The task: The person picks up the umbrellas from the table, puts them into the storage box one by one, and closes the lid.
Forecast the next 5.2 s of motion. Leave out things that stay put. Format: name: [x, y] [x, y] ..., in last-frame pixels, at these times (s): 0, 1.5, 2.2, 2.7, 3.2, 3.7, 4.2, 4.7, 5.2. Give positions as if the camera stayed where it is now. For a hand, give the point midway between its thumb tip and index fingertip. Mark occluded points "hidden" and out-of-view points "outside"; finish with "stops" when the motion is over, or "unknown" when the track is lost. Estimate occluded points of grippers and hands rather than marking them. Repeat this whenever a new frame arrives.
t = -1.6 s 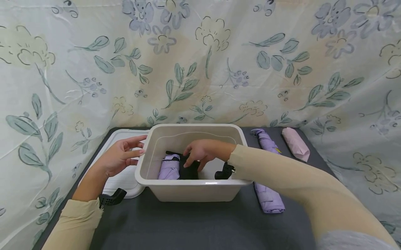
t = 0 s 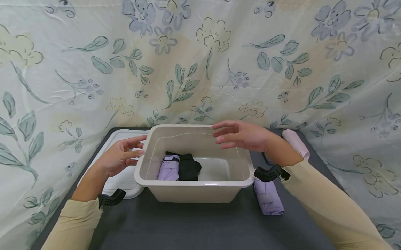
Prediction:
right hand: [217, 134] [267, 149] [272, 169] [270, 180] [267, 184] [264, 186] [263, 186] stops

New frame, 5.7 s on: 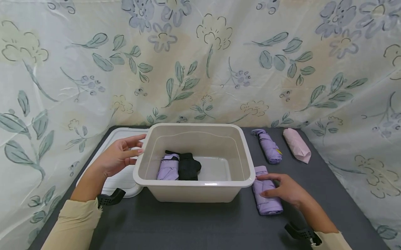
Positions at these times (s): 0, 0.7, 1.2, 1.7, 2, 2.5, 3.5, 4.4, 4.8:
wide lavender folded umbrella: [267, 191] [273, 189] [278, 179] [280, 167] [278, 159] [259, 150] [216, 143] [200, 157] [197, 164]
right hand: [261, 188] [268, 184] [274, 174] [275, 160] [273, 151] [255, 141] [212, 137] [193, 154] [191, 161]

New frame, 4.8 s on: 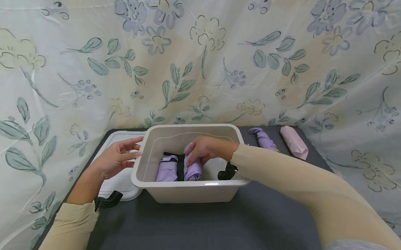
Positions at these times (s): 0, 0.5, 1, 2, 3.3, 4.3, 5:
wide lavender folded umbrella: [192, 164] [189, 170] [196, 174] stops
right hand: [187, 161] [185, 168] [193, 165] [216, 141] [274, 141] [304, 137] [300, 140]

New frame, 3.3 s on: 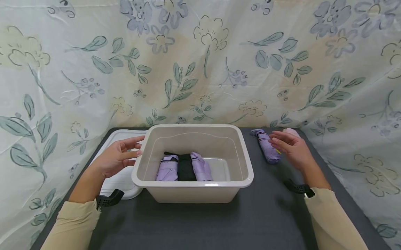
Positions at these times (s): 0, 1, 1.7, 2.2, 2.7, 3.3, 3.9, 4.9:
pink folded umbrella: [293, 135] [293, 135] [293, 135] [293, 143] stops
right hand: [275, 136] [302, 133] [298, 136] [294, 137] [291, 139] stops

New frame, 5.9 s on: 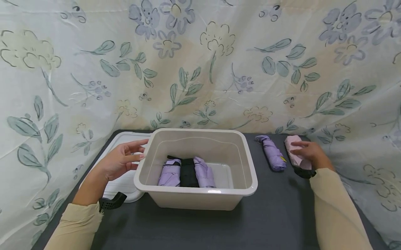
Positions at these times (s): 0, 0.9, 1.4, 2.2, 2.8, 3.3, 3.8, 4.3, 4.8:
pink folded umbrella: [298, 152] [298, 153] [296, 153] [288, 151] [281, 147] [271, 144] [251, 144] [231, 146] [221, 153]
right hand: [295, 148] [297, 147] [292, 144] [287, 142] [282, 139] [272, 133] [252, 132] [230, 136] [216, 143]

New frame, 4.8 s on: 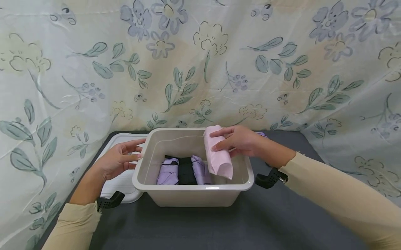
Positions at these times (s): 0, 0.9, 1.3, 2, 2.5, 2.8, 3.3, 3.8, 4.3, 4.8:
pink folded umbrella: [217, 152] [207, 165] [206, 167] [209, 169] [221, 170] stops
right hand: [213, 142] [200, 157] [199, 163] [206, 161] [214, 152] [222, 144] [233, 138] [251, 134] [263, 132] [270, 134]

